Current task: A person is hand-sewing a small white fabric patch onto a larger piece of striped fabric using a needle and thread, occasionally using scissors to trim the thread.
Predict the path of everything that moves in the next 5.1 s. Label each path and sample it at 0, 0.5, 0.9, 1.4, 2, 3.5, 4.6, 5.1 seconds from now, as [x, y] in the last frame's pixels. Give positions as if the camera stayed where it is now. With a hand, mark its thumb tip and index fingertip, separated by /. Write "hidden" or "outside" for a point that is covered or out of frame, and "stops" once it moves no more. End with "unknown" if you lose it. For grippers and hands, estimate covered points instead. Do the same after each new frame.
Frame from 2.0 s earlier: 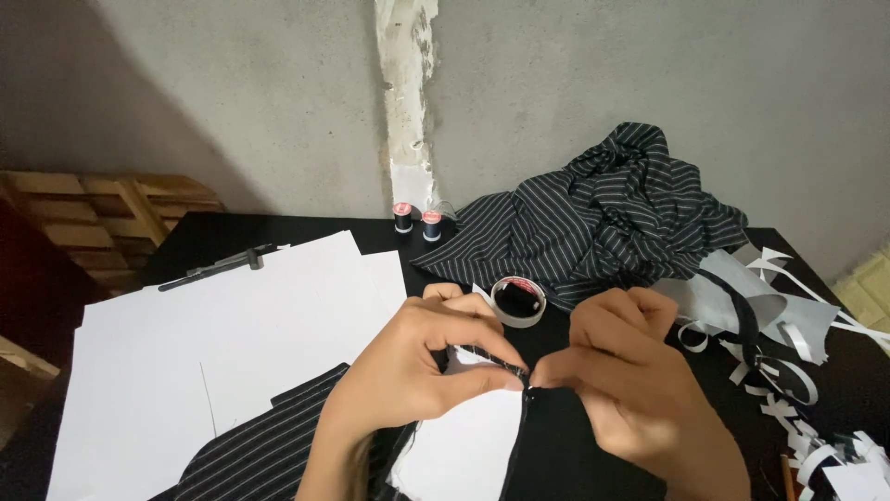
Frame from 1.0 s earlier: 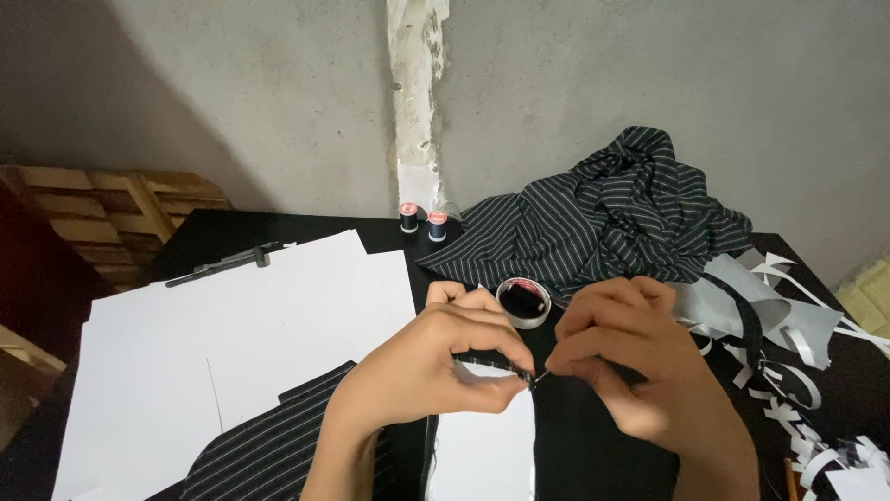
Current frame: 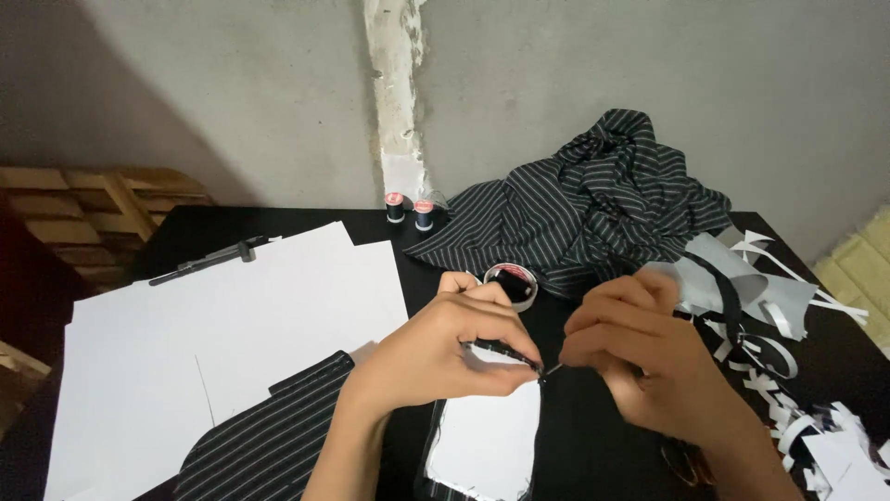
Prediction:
small white patch with striped fabric edging: [484, 426] [493, 423] [499, 422] [501, 434] [491, 287] [374, 258] [542, 308] [556, 313]
sewing needle with thread: [551, 370] [555, 368] [548, 362] [560, 383] [480, 255] hidden [491, 322] [495, 320]
left hand: [536, 384]/[535, 376] [548, 373]/[548, 368] [539, 371]/[545, 357] [557, 388]/[555, 383] [456, 245]/[457, 237] [318, 222]/[317, 215] [479, 309]/[463, 312] [486, 308]/[472, 314]
right hand: [577, 340]/[577, 368] [583, 334]/[575, 370] [557, 353]/[563, 361] [578, 354]/[583, 374] [523, 279]/[528, 292] [815, 232]/[780, 259] [515, 323]/[508, 322] [510, 327]/[514, 324]

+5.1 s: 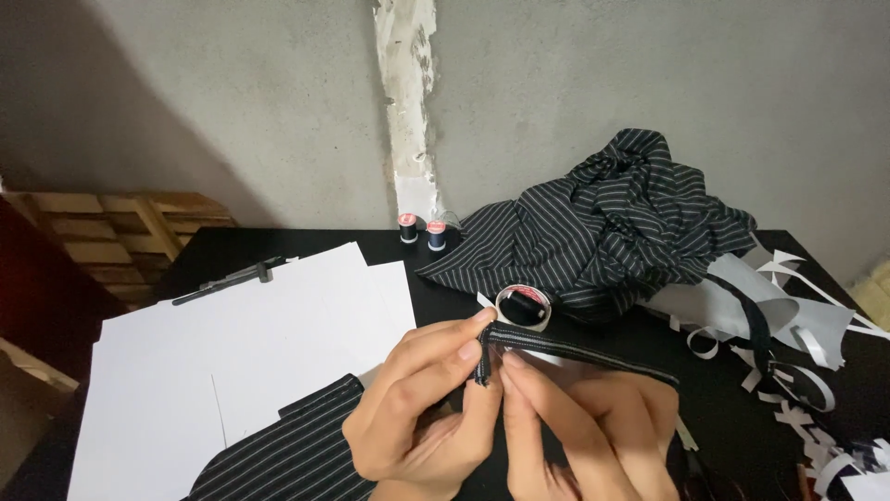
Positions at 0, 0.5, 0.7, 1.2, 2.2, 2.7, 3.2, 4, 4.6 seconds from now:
small white patch with striped fabric edging: [559, 355] [563, 353] [566, 353] [568, 354] [611, 360] [560, 312] [554, 312] [573, 325] [544, 331]
sewing needle with thread: [498, 358] [499, 353] [500, 353] [500, 354] [505, 351] [508, 349] [506, 346] [542, 346] [537, 318]
left hand: [488, 346]/[471, 354] [486, 347]/[474, 353] [488, 349]/[476, 353] [493, 349]/[476, 356] [558, 386]/[546, 376] [502, 345]/[491, 337] [490, 336]/[484, 340] [535, 354]/[523, 336] [526, 328]/[521, 312]
right hand: [514, 364]/[517, 363] [513, 364]/[518, 360] [512, 363]/[517, 359] [514, 363]/[516, 360] [602, 378]/[570, 371] [525, 343]/[517, 323] [521, 335]/[523, 332] [559, 327]/[552, 333] [547, 305]/[542, 310]

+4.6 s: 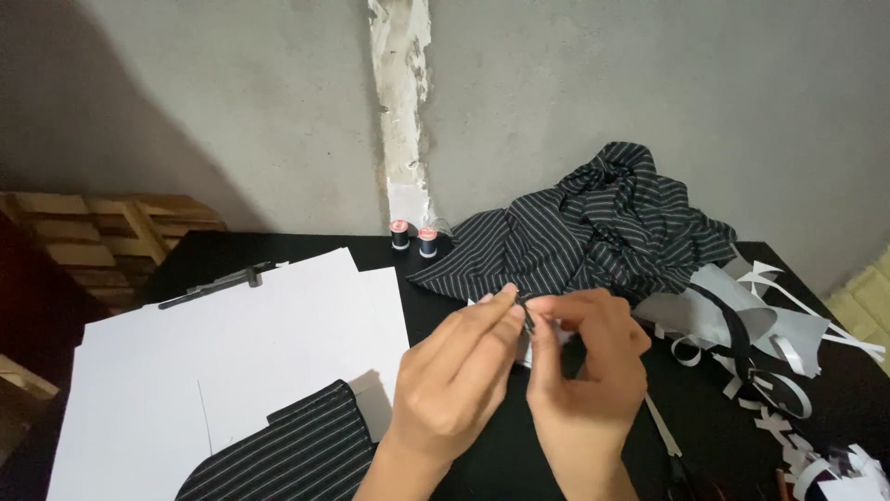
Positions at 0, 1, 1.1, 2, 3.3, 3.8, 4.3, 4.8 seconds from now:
small white patch with striped fabric edging: [535, 331] [548, 358] [548, 356] [419, 430] [453, 443] [446, 446] [444, 456] [452, 434]
sewing needle with thread: [528, 320] hidden hidden hidden [524, 399] [518, 402] [515, 423] [508, 376]
left hand: [519, 329]/[514, 313] [516, 359]/[523, 339] [514, 354]/[521, 335] [448, 369]/[466, 378] [508, 403]/[516, 403] [509, 403]/[514, 407] [510, 428]/[511, 424] [495, 379]/[501, 382]
right hand: [538, 307]/[533, 313] [548, 328]/[544, 344] [548, 322]/[546, 336] unknown

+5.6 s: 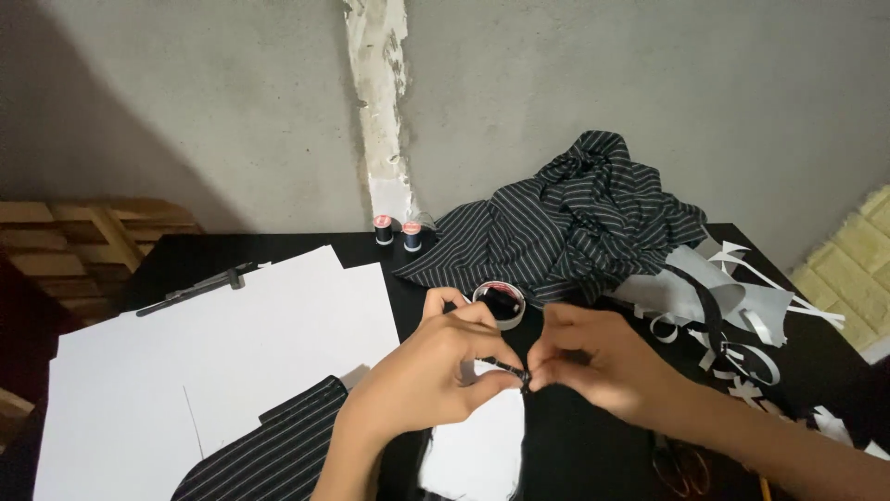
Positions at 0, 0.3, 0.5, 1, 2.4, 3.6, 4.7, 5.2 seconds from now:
small white patch with striped fabric edging: [476, 438] [488, 446] [492, 448] [483, 445] [484, 307] [395, 288] [380, 291] [451, 360]
sewing needle with thread: [528, 381] [530, 389] [537, 392] [533, 387] [477, 286] hidden hidden hidden
left hand: [519, 383]/[524, 378] [520, 387]/[524, 385] [526, 397]/[531, 388] [526, 401]/[527, 390] [463, 282]/[458, 272] [356, 249]/[362, 238] [334, 265]/[338, 250] [432, 324]/[435, 313]
right hand: [531, 372]/[533, 381] [542, 379]/[539, 391] [539, 390]/[543, 390] [535, 362]/[542, 381] [490, 301]/[488, 303] [830, 303]/[858, 251] [698, 301]/[681, 280] [554, 496]/[545, 485]

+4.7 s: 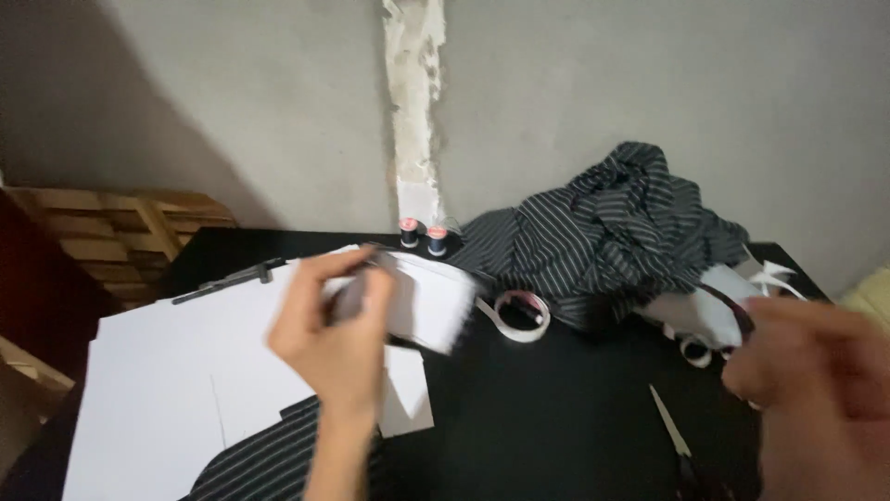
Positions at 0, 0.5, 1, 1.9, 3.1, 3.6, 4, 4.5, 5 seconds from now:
small white patch with striped fabric edging: [417, 299] [482, 374] [544, 426] [526, 449] [530, 462] [530, 461] [515, 435] [516, 448] [516, 448]
scissors with black and orange handles: [683, 452] [683, 452] [702, 469] outside outside [618, 487] outside [609, 487] [596, 487]
left hand: [373, 271]/[379, 257] [461, 333]/[465, 322] [529, 377]/[532, 368] [531, 400]/[535, 394] [541, 411]/[543, 403] [545, 412]/[542, 398] [525, 402]/[514, 372] [539, 427]/[529, 427] [520, 427]/[521, 438]
right hand: [751, 331]/[732, 308] outside outside/[723, 496] outside outside outside outside [609, 492]/outside [592, 489]/outside

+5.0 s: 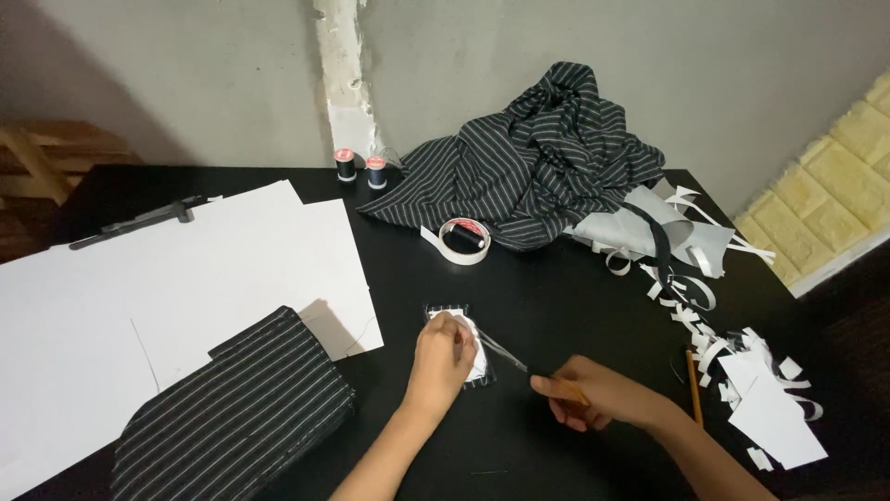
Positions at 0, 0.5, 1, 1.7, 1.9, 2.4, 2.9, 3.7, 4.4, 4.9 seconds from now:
sewing needle with thread: [487, 473] [487, 473] [487, 473] [487, 473] [487, 473] [487, 473] [471, 463] [459, 439] [444, 415] hidden
scissors with black and orange handles: [530, 370] [525, 351] [525, 347] [571, 323] [548, 314] stops
left hand: [464, 338]/[466, 347] [456, 344]/[464, 349] [459, 345]/[465, 350] [464, 320]/[469, 320] [460, 324]/[464, 321] [459, 321]/[461, 321] [455, 314]/[465, 331] [449, 309]/[448, 324] [430, 299]/[434, 309] [440, 316]/[446, 337]
right hand: [527, 375]/[564, 418] [522, 366]/[562, 386] [527, 369]/[567, 380] [566, 357]/[591, 358] [554, 333]/[570, 314] [461, 322]/[463, 329] [466, 309]/[457, 299] [453, 332]/[469, 327] [461, 322]/[465, 308] [635, 254]/[638, 252]

